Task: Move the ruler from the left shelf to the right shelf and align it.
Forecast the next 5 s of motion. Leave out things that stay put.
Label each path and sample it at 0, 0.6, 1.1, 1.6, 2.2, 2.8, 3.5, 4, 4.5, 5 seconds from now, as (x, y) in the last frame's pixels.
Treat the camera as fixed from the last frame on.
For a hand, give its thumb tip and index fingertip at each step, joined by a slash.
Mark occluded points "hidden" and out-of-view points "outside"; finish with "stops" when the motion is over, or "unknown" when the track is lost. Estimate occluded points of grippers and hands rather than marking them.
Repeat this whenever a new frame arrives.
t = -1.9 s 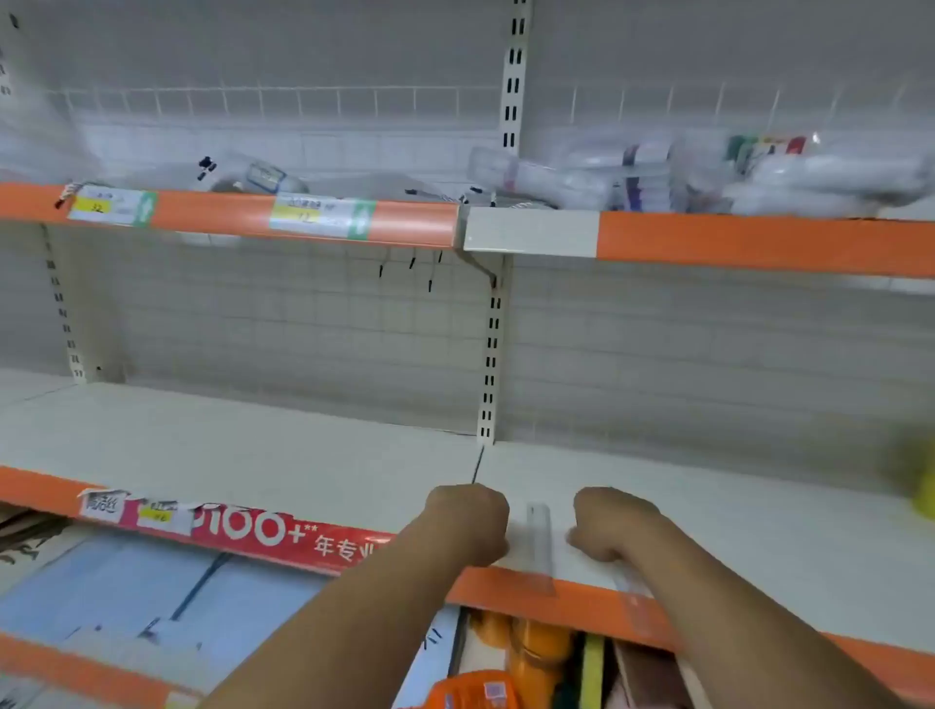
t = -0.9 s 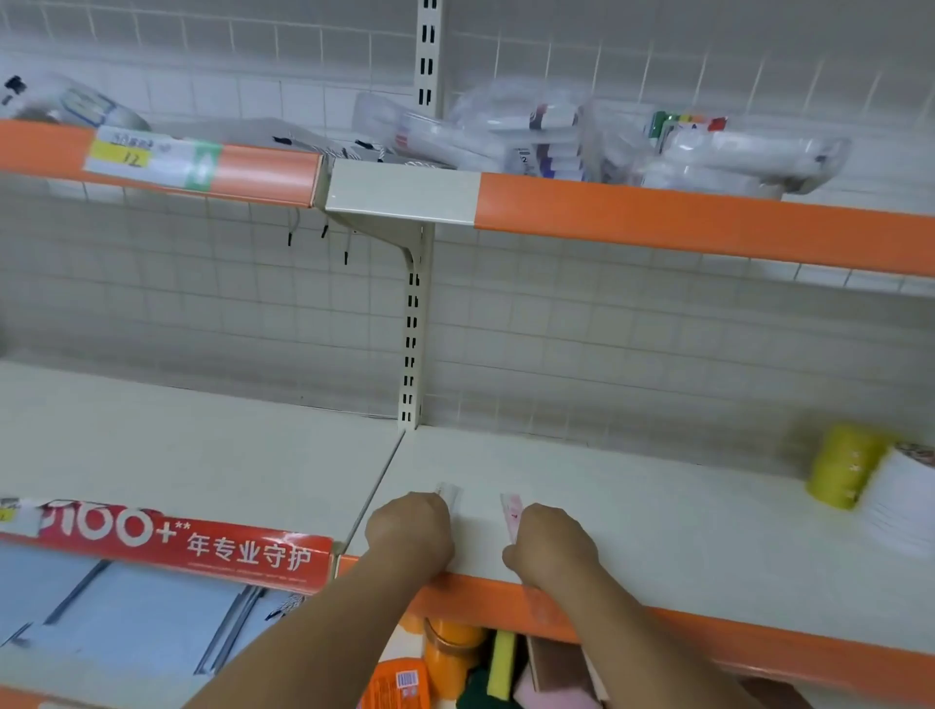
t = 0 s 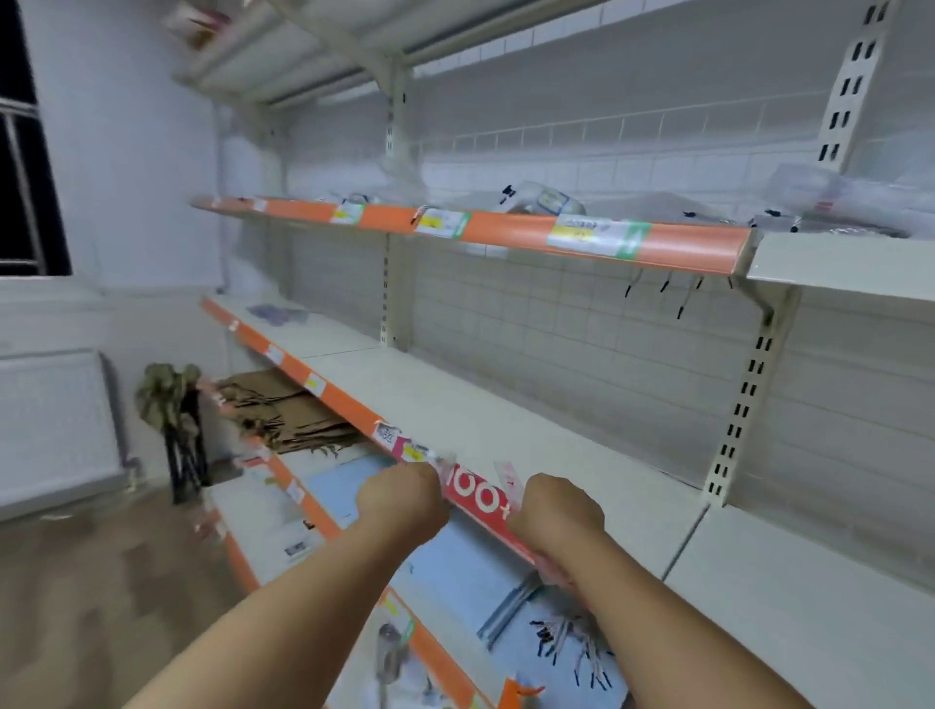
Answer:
clear plastic ruler: (440, 474) (177, 404) (162, 365) (158, 333) (121, 310) (138, 291) (214, 284) (261, 293) (269, 306) (257, 311)
pink patterned ruler: (519, 504) (260, 424) (223, 373) (208, 344) (169, 320) (176, 302) (245, 296) (280, 305) (282, 313) (281, 317)
left hand: (435, 498)/(426, 492) (171, 427)/(178, 419) (156, 379)/(152, 382) (160, 348)/(144, 351) (115, 324)/(111, 324) (135, 301)/(133, 301) (211, 294)/(213, 294) (256, 299)/(262, 300) (266, 312)/(273, 311) (250, 309)/(255, 311)
right hand: (520, 512)/(533, 510) (265, 435)/(274, 435) (224, 386)/(237, 383) (214, 353)/(219, 351) (168, 324)/(175, 324) (174, 304)/(181, 307) (243, 301)/(245, 305) (275, 305)/(285, 308) (277, 317)/(287, 317) (279, 321)/(286, 324)

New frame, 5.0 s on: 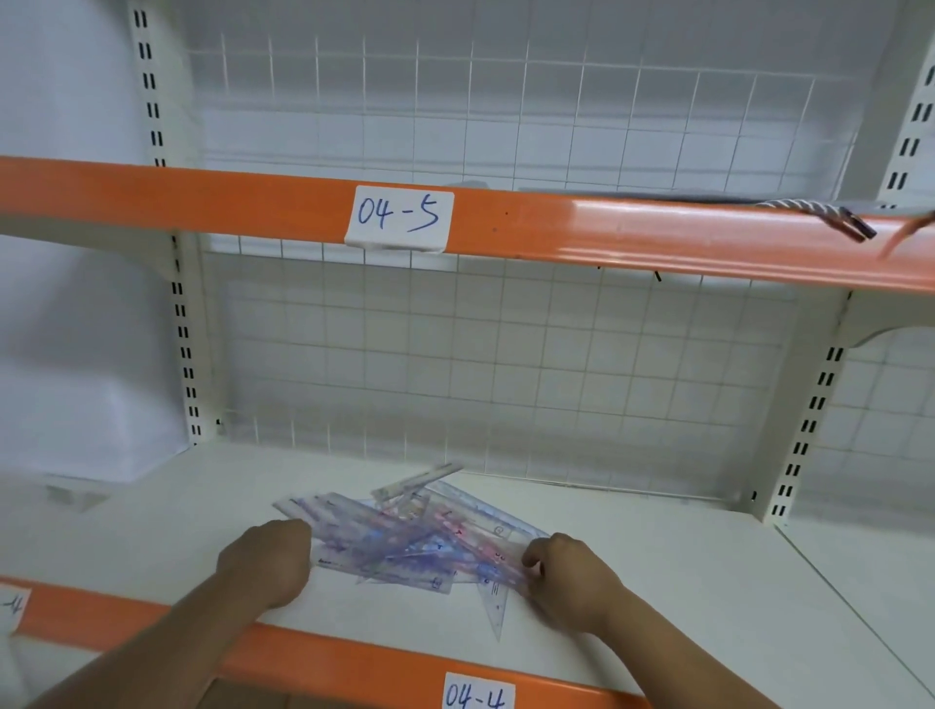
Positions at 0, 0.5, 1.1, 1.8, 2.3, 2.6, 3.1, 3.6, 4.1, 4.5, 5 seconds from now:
clear plastic ruler: (348, 547) (373, 530) (382, 531) (328, 519) (373, 528) (456, 545) (671, 602) outside outside outside outside
pink patterned ruler: (485, 547) (447, 528) (471, 537) (474, 543) (487, 551) (576, 566) (846, 643) outside outside outside outside
left hand: (307, 549)/(302, 540) (335, 534)/(366, 515) (342, 554)/(354, 515) (283, 539)/(298, 514) (321, 539)/(348, 512) (418, 548)/(444, 521) (621, 587)/(645, 571) (910, 692)/(915, 659) outside outside outside
right hand: (527, 569)/(520, 562) (475, 538)/(472, 525) (494, 570)/(512, 540) (514, 561)/(523, 549) (533, 563)/(537, 544) (615, 585)/(621, 563) (902, 679)/(900, 649) outside outside outside outside

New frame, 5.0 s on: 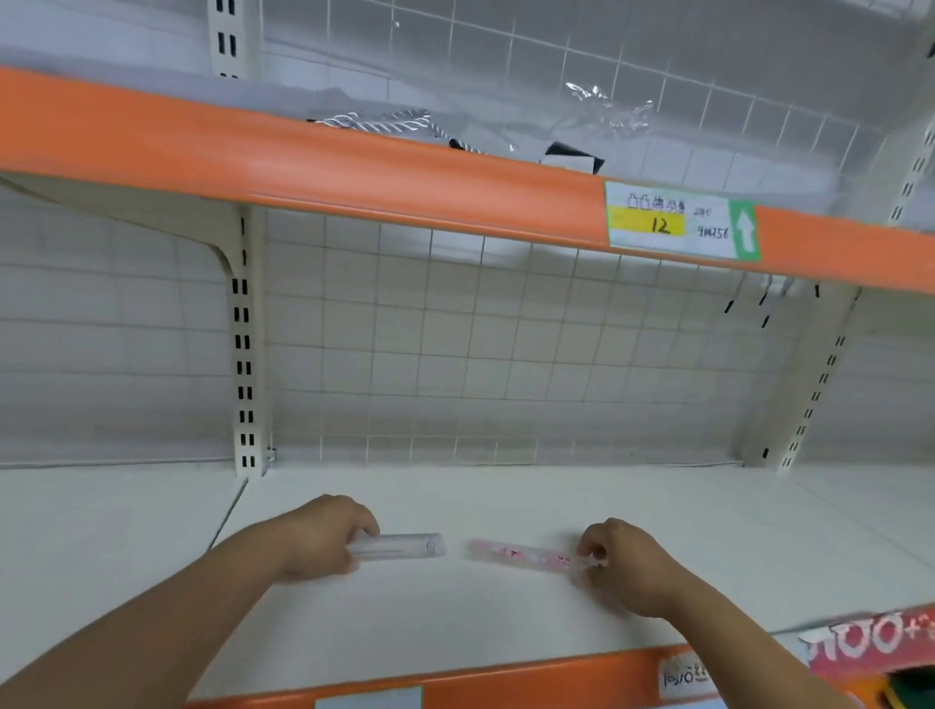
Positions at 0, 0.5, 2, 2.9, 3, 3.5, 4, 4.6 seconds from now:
clear plastic ruler: (392, 547) (468, 594) (460, 609) (460, 609) (460, 609) (452, 609) (456, 593) (450, 523)
pink patterned ruler: (532, 557) (605, 573) (578, 498) (564, 499) (566, 497) (581, 499) stops
left hand: (360, 551)/(383, 527) (429, 598)/(439, 568) (342, 668)/(315, 617) (379, 636)/(367, 603) (382, 640)/(368, 604) (407, 644)/(375, 604) stops
right hand: (575, 569)/(576, 555) (633, 578)/(645, 569) (592, 498)/(595, 492) (575, 504)/(573, 494) (564, 502)/(561, 493) (485, 610)/(475, 580) (483, 596)/(479, 573) (494, 516)/(480, 529)

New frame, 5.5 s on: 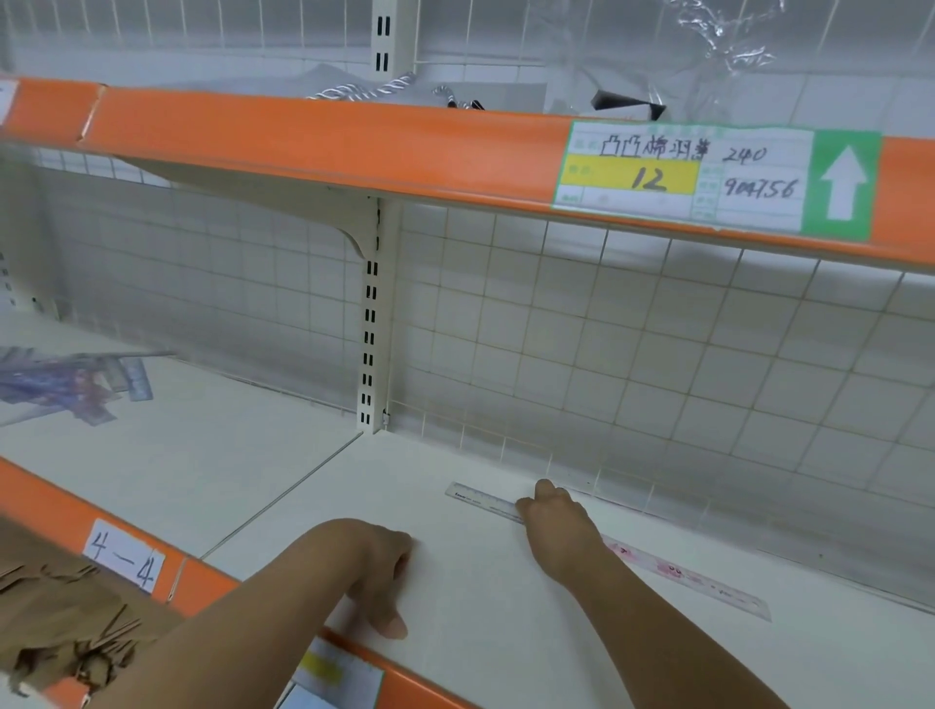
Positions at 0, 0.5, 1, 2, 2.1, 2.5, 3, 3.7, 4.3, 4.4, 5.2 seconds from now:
clear ruler with purple scale: hidden hidden hidden hidden hidden hidden hidden hidden outside outside (30, 371)
pink patterned ruler: hidden hidden hidden hidden hidden hidden hidden hidden (83, 384) (90, 380) (114, 398)
left hand: (404, 627)/(395, 570) (405, 625)/(393, 576) (337, 582)/(313, 567) outside outside outside outside outside outside outside (0, 366)/(27, 365)
right hand: (549, 519)/(528, 507) (508, 546)/(506, 534) (400, 552)/(419, 547) outside outside (14, 401)/(45, 403) (64, 380)/(83, 383) (87, 393)/(106, 400) (86, 393)/(109, 392) (92, 396)/(114, 393) (113, 416)/(137, 406)

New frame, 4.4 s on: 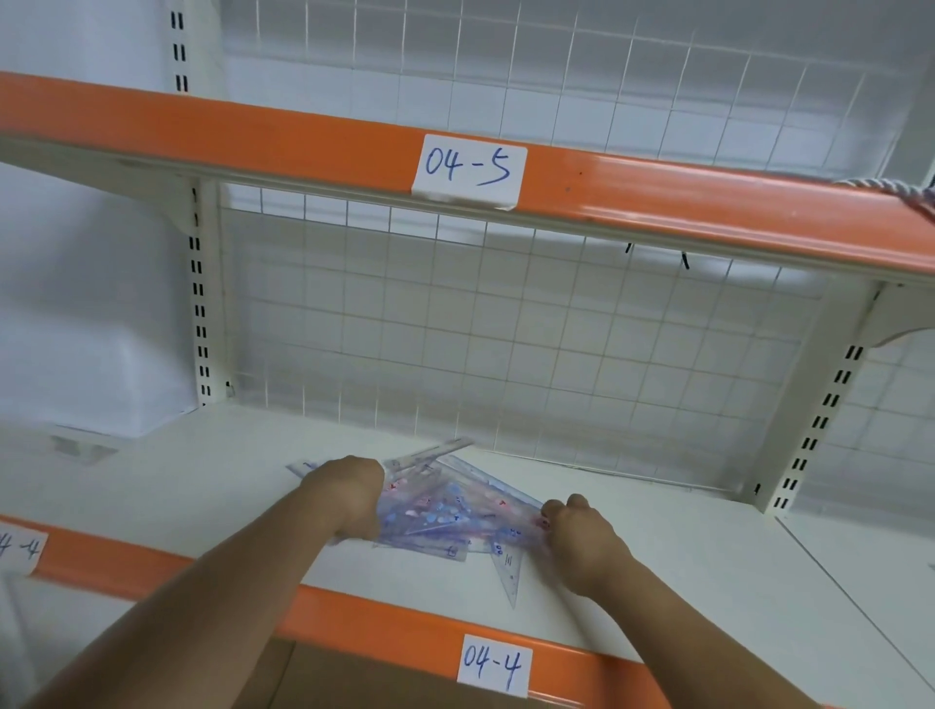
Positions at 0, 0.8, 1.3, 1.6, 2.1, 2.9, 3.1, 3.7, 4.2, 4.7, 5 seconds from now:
clear ruler with purple scale: (409, 500) (500, 515) (734, 605) outside outside outside outside outside outside stops
pink patterned ruler: (504, 506) (612, 536) (871, 659) outside outside outside outside outside outside outside outside
left hand: (374, 518)/(357, 511) (451, 513)/(462, 503) (672, 606)/(670, 580) outside/(853, 674) outside outside outside outside outside outside outside
right hand: (548, 531)/(546, 519) (671, 565)/(656, 542) outside/(924, 662) outside outside outside outside outside outside outside outside

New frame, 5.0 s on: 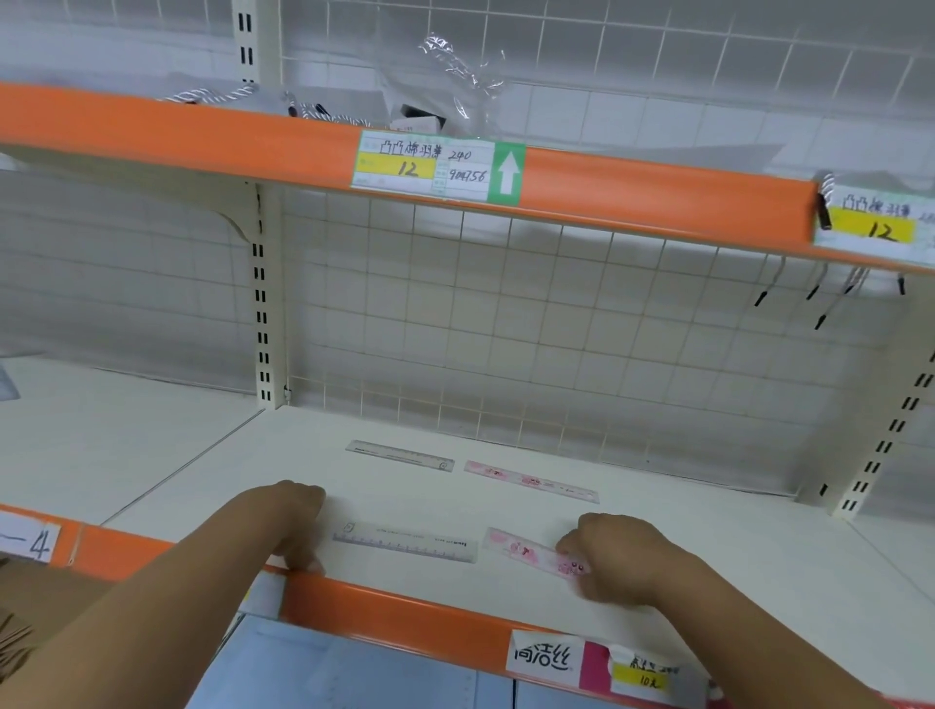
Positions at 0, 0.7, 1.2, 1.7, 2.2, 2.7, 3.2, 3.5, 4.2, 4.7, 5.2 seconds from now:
clear ruler with purple scale: (405, 541) (405, 541) (405, 541) (405, 541) (405, 541) (399, 542) (396, 547) (395, 543) (395, 530) (401, 455) (400, 451)
pink patterned ruler: (548, 558) (539, 530) (519, 474) (518, 476) (519, 478) (534, 482) (534, 482) (534, 482) (534, 482) hidden hidden
right hand: (579, 571)/(566, 559) (574, 541)/(567, 534) (553, 475)/(547, 482) (546, 475)/(543, 485) (554, 481)/(541, 484) (442, 544)/(446, 523) (450, 544)/(441, 521) (458, 547)/(455, 544) (450, 542)/(450, 520) (437, 468)/(440, 460) (438, 458)/(442, 452)

